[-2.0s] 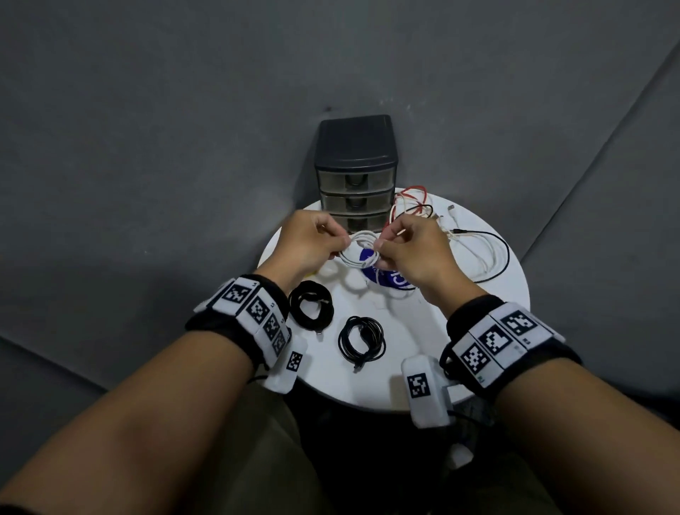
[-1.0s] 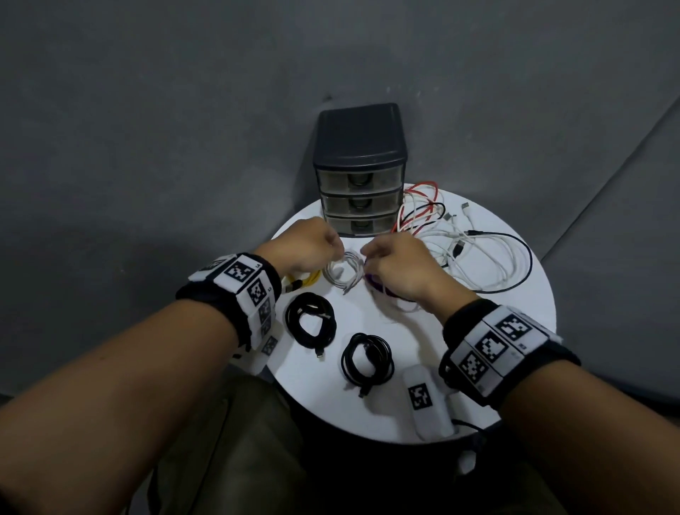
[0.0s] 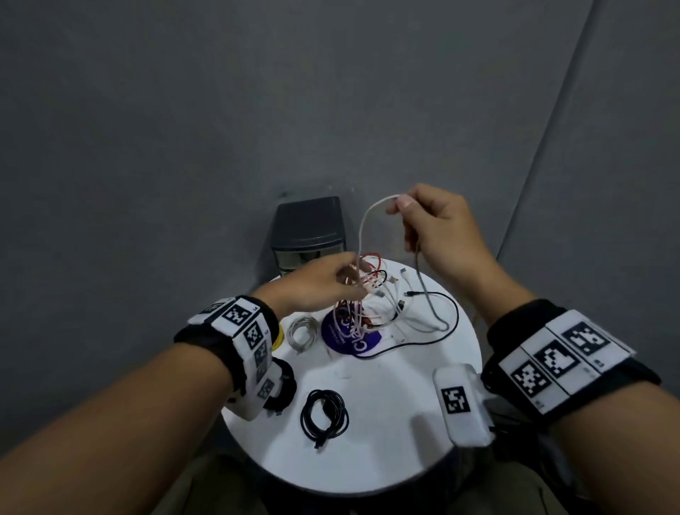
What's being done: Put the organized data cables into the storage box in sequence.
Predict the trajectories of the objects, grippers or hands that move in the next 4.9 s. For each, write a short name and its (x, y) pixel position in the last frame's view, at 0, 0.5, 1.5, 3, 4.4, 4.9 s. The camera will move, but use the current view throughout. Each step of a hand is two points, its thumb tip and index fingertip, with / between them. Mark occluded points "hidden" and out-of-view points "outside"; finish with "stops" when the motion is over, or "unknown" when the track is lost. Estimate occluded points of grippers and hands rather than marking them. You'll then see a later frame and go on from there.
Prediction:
off-white USB cable: (385, 202) (357, 196) (367, 205) (363, 311) (276, 419) (308, 381)
bright white USB cable: (351, 313) (315, 285) (273, 386) (273, 386) hidden hidden
left hand: (367, 293)/(371, 277) (290, 173)/(315, 198) (279, 152)/(303, 165) (255, 298)/(293, 289) (251, 331)/(289, 325) (297, 363)/(326, 401)
right hand: (401, 196)/(390, 215) (409, 289)/(408, 302) (448, 302)/(441, 314) (384, 419)/(368, 374) (281, 465)/(279, 489) (336, 341)/(369, 371)

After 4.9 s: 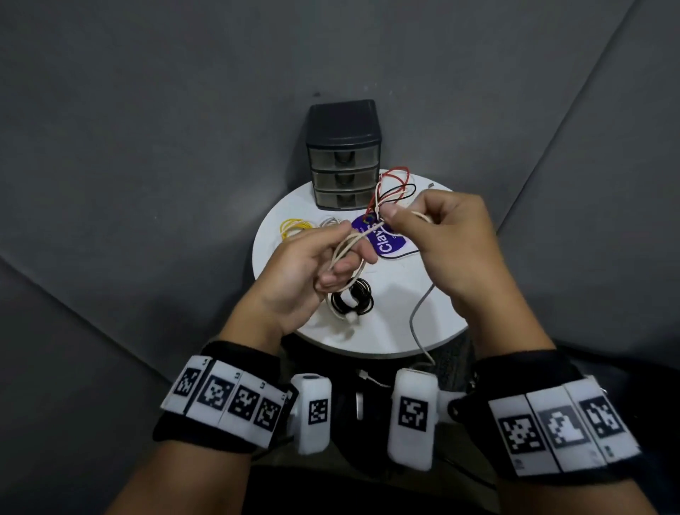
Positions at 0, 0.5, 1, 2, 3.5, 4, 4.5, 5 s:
off-white USB cable: (353, 246) (319, 263) (341, 262) (324, 251) (354, 245) (368, 249) (370, 246) (379, 242)
left hand: (348, 225)/(373, 256) (319, 205)/(334, 202) (355, 223)/(387, 237) (341, 207)/(366, 212) (342, 203)/(342, 221) (362, 224)/(363, 227) (371, 218)/(370, 223) (380, 214)/(374, 220)
right hand: (387, 204)/(412, 237) (324, 298)/(331, 318) (395, 239)/(395, 268) (367, 246)/(376, 291) (364, 219)/(341, 206) (387, 223)/(366, 215) (396, 230)/(378, 227) (421, 206)/(407, 205)

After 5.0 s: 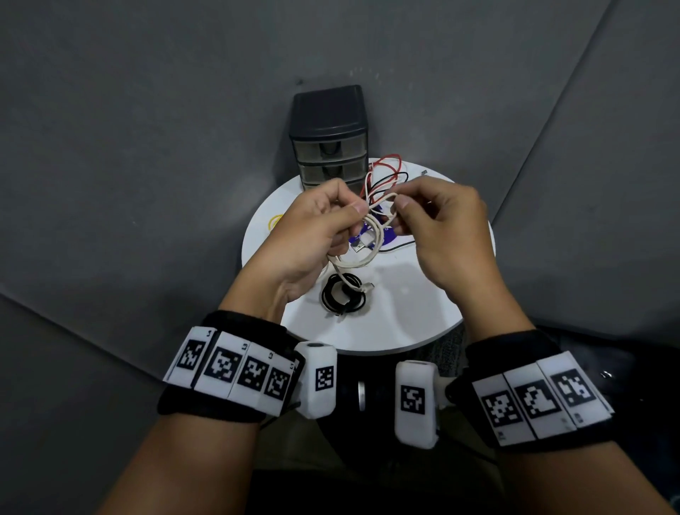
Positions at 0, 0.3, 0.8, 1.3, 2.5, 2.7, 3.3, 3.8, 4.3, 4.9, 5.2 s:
off-white USB cable: (361, 238) (366, 234) (364, 227) (342, 217) (351, 236) (354, 245) (359, 251) (362, 239) (350, 220) (357, 240) (346, 248)
left hand: (361, 209)/(354, 216) (361, 205)/(355, 211) (353, 201)/(358, 204) (332, 184)/(339, 187) (349, 201)/(350, 208) (350, 209)/(350, 220) (358, 238)/(358, 224) (359, 222)/(362, 209) (348, 202)/(347, 193) (347, 227)/(346, 225) (329, 229)/(331, 226)
right hand: (404, 198)/(389, 198) (396, 206)/(391, 201) (365, 234)/(373, 231) (361, 264)/(358, 273) (353, 227)/(368, 213) (350, 246)/(365, 227) (358, 250)/(374, 241) (363, 229)/(362, 218) (355, 204)/(364, 186) (378, 241)/(371, 232) (367, 247)/(361, 240)

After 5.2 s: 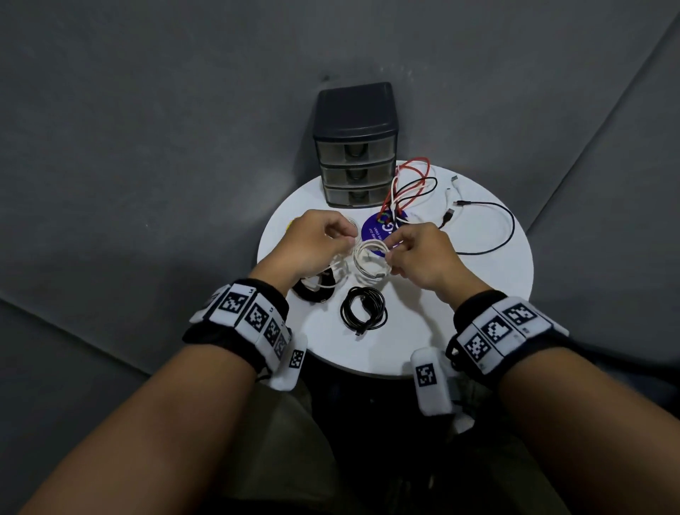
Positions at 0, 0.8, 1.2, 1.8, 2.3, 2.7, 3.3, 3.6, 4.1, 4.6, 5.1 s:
bright white USB cable: (328, 278) (320, 267) (291, 243) (257, 186) (292, 169) (350, 344) (354, 361) (395, 357) (417, 353) (419, 353) (392, 297)
left hand: (352, 240)/(355, 236) (332, 247)/(338, 242) (304, 168)/(315, 172) (224, 88)/(257, 70) (239, 165)/(277, 136) (332, 286)/(337, 303) (316, 252)/(310, 286) (335, 246)/(337, 274) (405, 264)/(398, 243) (393, 257)/(395, 293) (335, 199)/(373, 210)
right hand: (392, 260)/(386, 252) (390, 259)/(381, 249) (338, 260)/(338, 237) (327, 216)/(331, 221) (354, 158)/(356, 168) (385, 264)/(374, 280) (440, 251)/(426, 266) (477, 219)/(459, 234) (432, 259)/(407, 246) (419, 257)/(427, 290) (391, 222)/(388, 266)

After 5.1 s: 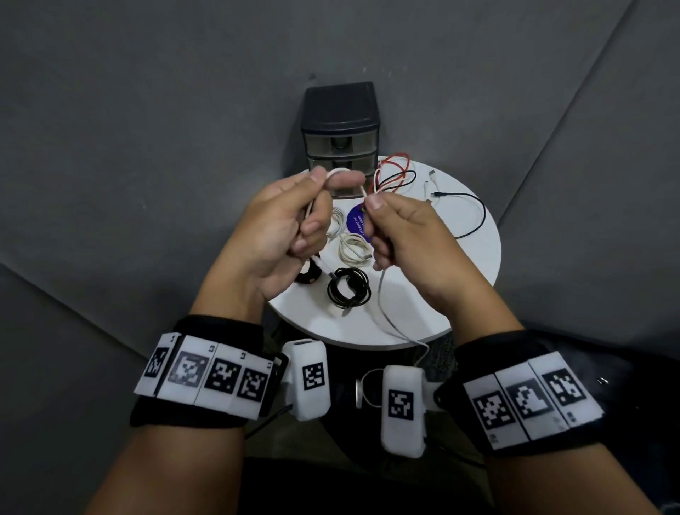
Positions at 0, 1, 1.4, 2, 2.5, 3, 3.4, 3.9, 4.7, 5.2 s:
bright white USB cable: (370, 228) (381, 210) (355, 246) (345, 224) (341, 239) (345, 234) (348, 231) (346, 211) (344, 211) (337, 205)
left hand: (323, 175)/(357, 186) (373, 199)/(386, 235) (362, 211)/(381, 231) (332, 191)/(360, 203) (340, 218)/(361, 232) (340, 200)/(344, 237) (347, 195)/(366, 219) (334, 180)/(360, 173) (337, 182)/(359, 179) (326, 177)/(344, 177)
right hand: (372, 197)/(369, 235) (387, 183)/(416, 209) (381, 199)/(391, 231) (371, 212)/(362, 233) (363, 205)/(366, 226) (355, 209)/(360, 228) (370, 196)/(373, 211) (368, 222)/(367, 241) (364, 221)/(372, 241) (348, 228)/(353, 251)

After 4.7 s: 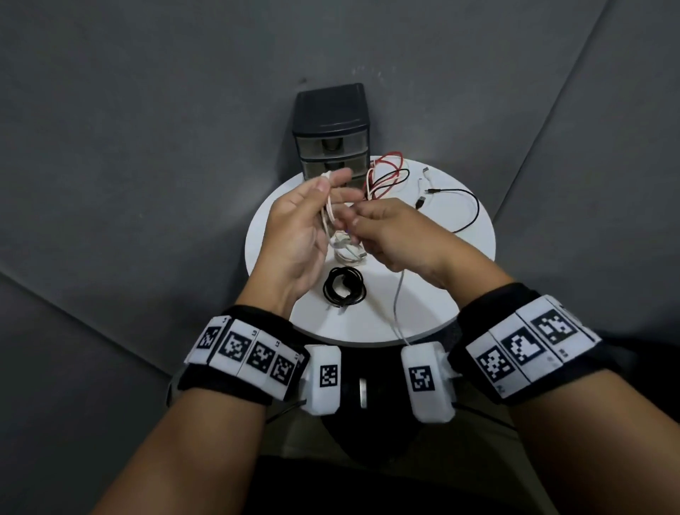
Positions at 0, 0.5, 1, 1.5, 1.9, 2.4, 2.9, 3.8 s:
bright white USB cable: (331, 210) (324, 204) (329, 190) (331, 204) (315, 190) (326, 182) (333, 197) (334, 238)
left hand: (323, 182)/(345, 179) (313, 178)/(331, 178) (319, 157)/(349, 167) (326, 196)/(349, 218) (307, 163)/(334, 170) (335, 190)/(329, 213) (323, 192)/(319, 194) (332, 219)/(341, 217)
right hand: (351, 219)/(360, 239) (335, 226)/(340, 249) (360, 200)/(369, 225) (359, 168)/(367, 189) (348, 207)/(357, 230) (329, 213)/(331, 220) (322, 208)/(330, 185) (334, 202)/(355, 226)

